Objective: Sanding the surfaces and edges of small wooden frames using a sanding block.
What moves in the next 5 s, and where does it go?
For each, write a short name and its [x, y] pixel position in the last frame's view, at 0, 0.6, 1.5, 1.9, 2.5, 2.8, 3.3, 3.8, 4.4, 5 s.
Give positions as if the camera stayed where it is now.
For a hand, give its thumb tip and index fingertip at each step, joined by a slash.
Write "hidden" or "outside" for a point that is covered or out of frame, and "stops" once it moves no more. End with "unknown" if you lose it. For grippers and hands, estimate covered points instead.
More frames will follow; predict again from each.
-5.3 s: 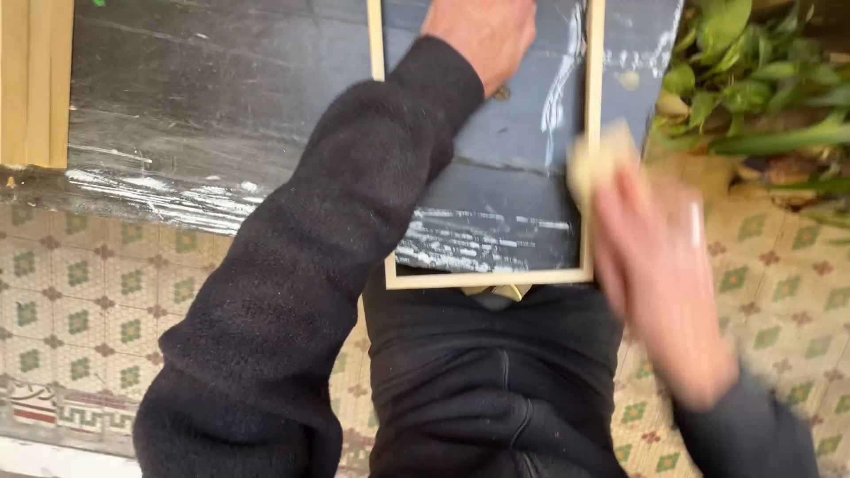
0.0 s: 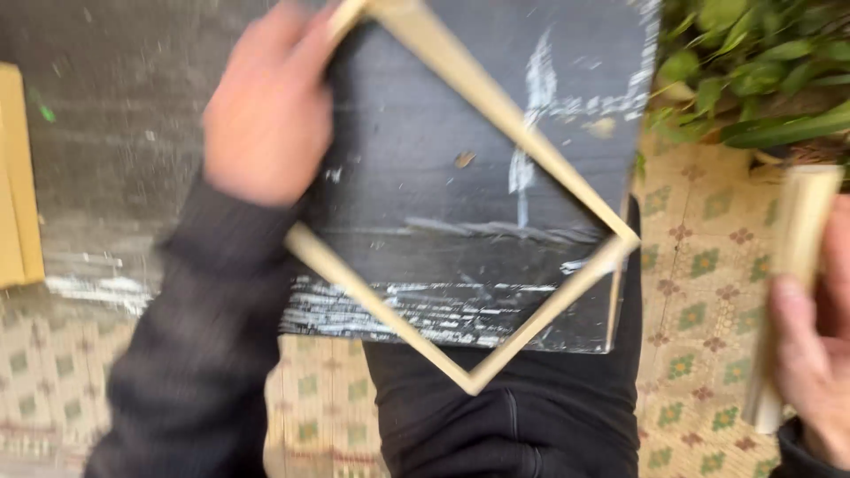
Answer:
light wooden rectangular frame: [432, 179] [403, 227] [411, 178] [413, 176] [415, 173] [425, 181] [411, 181] [420, 183] [421, 189] [413, 184]
pale yellow sanding block: [793, 295] [687, 262] [624, 182] [615, 166] [624, 185] [618, 270] [620, 203] [630, 332] [654, 321] [636, 171]
left hand: [310, 83]/[337, 23] [438, 142]/[477, 88] [490, 86]/[511, 73] unknown
right hand: [780, 287]/[845, 217] [647, 255]/[678, 186] [598, 228]/[590, 176] [595, 227]/[582, 170] [607, 227]/[594, 166] [590, 267]/[579, 215] [588, 251]/[578, 183] [592, 312]/[580, 258] [606, 297]/[603, 235] [602, 227]/[600, 160]

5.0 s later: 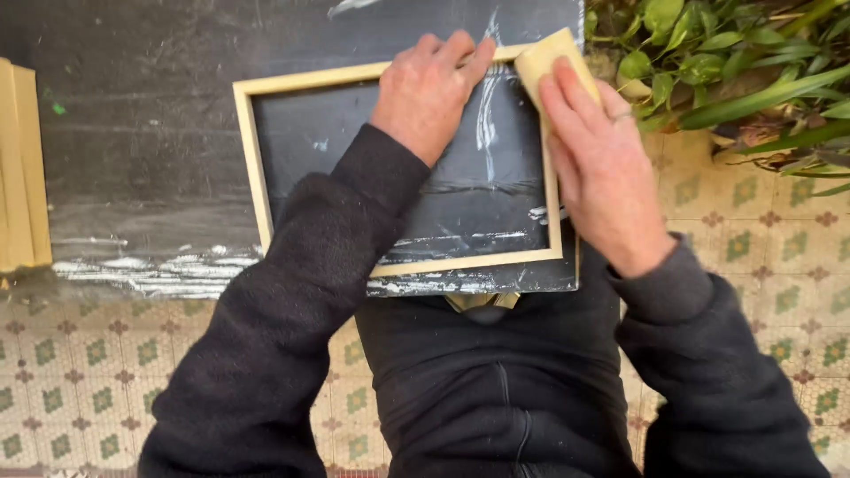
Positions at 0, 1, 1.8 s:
light wooden rectangular frame: [401, 165] [428, 147] [436, 148]
pale yellow sanding block: [582, 119] [685, 201] [541, 112]
left hand: [454, 83]/[488, 45] [346, 79]/[345, 27] [446, 50]/[445, 8]
right hand: [562, 175]/[551, 112] [657, 196]/[681, 134] [528, 142]/[514, 89]

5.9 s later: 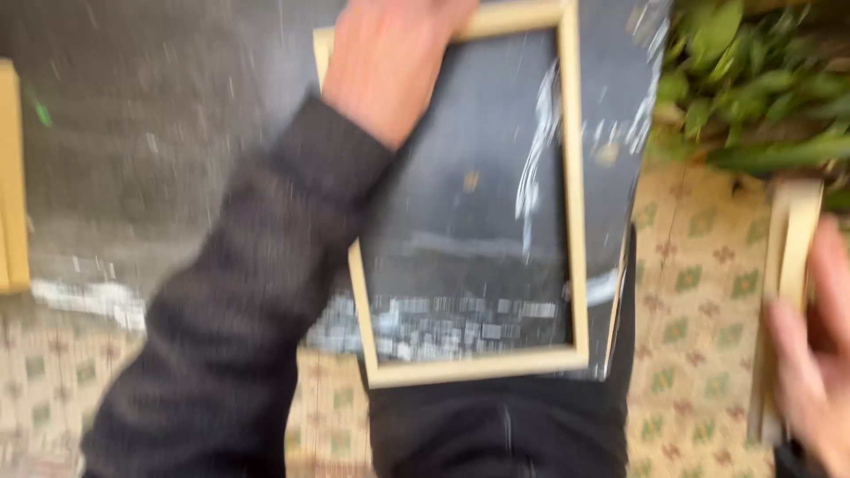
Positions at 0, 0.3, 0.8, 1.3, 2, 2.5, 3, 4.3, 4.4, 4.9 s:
light wooden rectangular frame: [462, 193] [475, 198] [423, 176] [409, 192] [416, 188] [407, 198] [408, 198] [402, 243] stops
pale yellow sanding block: [786, 308] [789, 320] [667, 154] [610, 172] [620, 171] [613, 264] [625, 336] [718, 356] [723, 357] [712, 348]
left hand: [443, 29]/[465, 2] [374, 98]/[390, 45] [474, 106]/[504, 26] [470, 138]/[503, 68] [476, 141]/[515, 78] [473, 146]/[507, 78] [468, 147]/[506, 80] [249, 295]/[214, 269] [249, 352]/[236, 370] [354, 379]/[357, 403]
right hand: [772, 302]/[819, 234] [771, 305]/[820, 247] [623, 162]/[628, 94] [576, 195]/[570, 137] [595, 205]/[586, 158] [596, 288]/[582, 240] [593, 323]/[579, 278] unknown

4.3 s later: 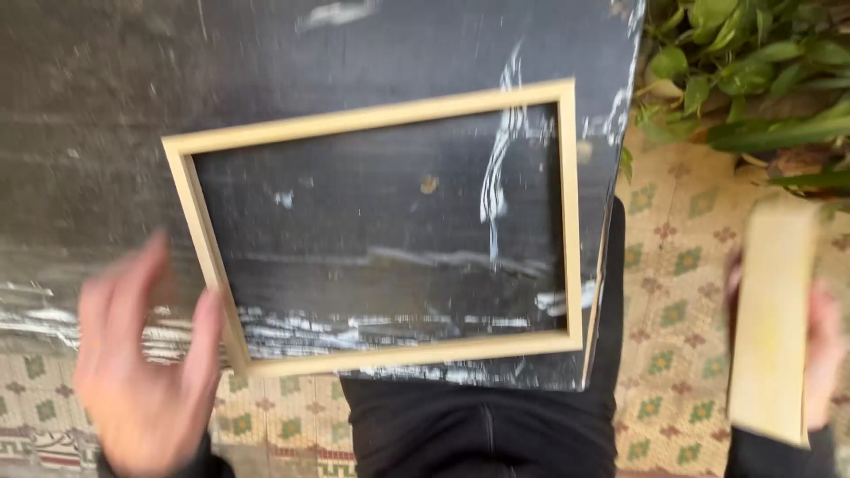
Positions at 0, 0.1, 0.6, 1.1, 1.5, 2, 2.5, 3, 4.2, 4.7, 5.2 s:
light wooden rectangular frame: [392, 228] [392, 228] [392, 228] [392, 228] [372, 269] outside outside outside [283, 468] outside [334, 450]
pale yellow sanding block: [748, 334] [752, 335] [743, 326] [755, 409] [734, 378] [627, 421] [446, 318] [453, 315] [488, 392] [403, 319] [544, 329]
left hand: [220, 287]/[173, 258] [229, 347]/[215, 368] [349, 371]/[354, 395] [345, 330]/[345, 294] [354, 318]/[347, 300] outside outside [274, 450]/[163, 472] [289, 433]/[190, 442] [281, 457]/outside [303, 420]/[245, 416]

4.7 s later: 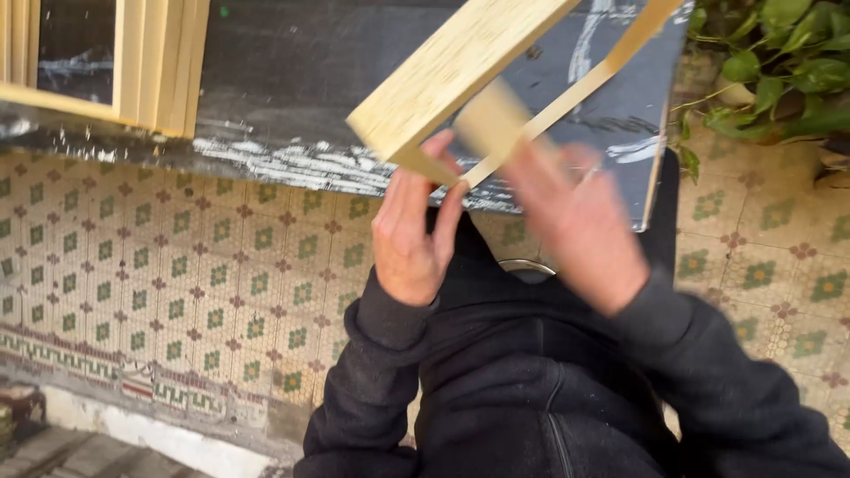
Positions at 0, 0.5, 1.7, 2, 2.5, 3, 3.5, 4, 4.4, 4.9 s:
light wooden rectangular frame: [525, 73] [548, 56] [547, 74] [536, 77] [518, 72] [522, 85] [530, 89] [550, 89] [564, 88] [525, 90]
pale yellow sanding block: [529, 159] [631, 172] [602, 175] [588, 176] [567, 114] [563, 194] [560, 193] [557, 192] [572, 125] [523, 206]
left hand: [462, 187]/[442, 140] [467, 187]/[456, 138] [468, 181]/[456, 131] [462, 186]/[453, 137] [461, 185]/[453, 151] [457, 189]/[447, 162] [462, 188]/[441, 147] [458, 184]/[430, 130] [461, 186]/[437, 131] [460, 193]/[450, 167]
right hand: [558, 209]/[531, 162] [610, 207]/[577, 151] [610, 190]/[584, 144] [603, 184]/[573, 147] [575, 182]/[552, 133] [573, 221]/[545, 171] [555, 197]/[533, 153] [551, 216]/[520, 175] [562, 198]/[538, 157] [565, 230]/[535, 175]

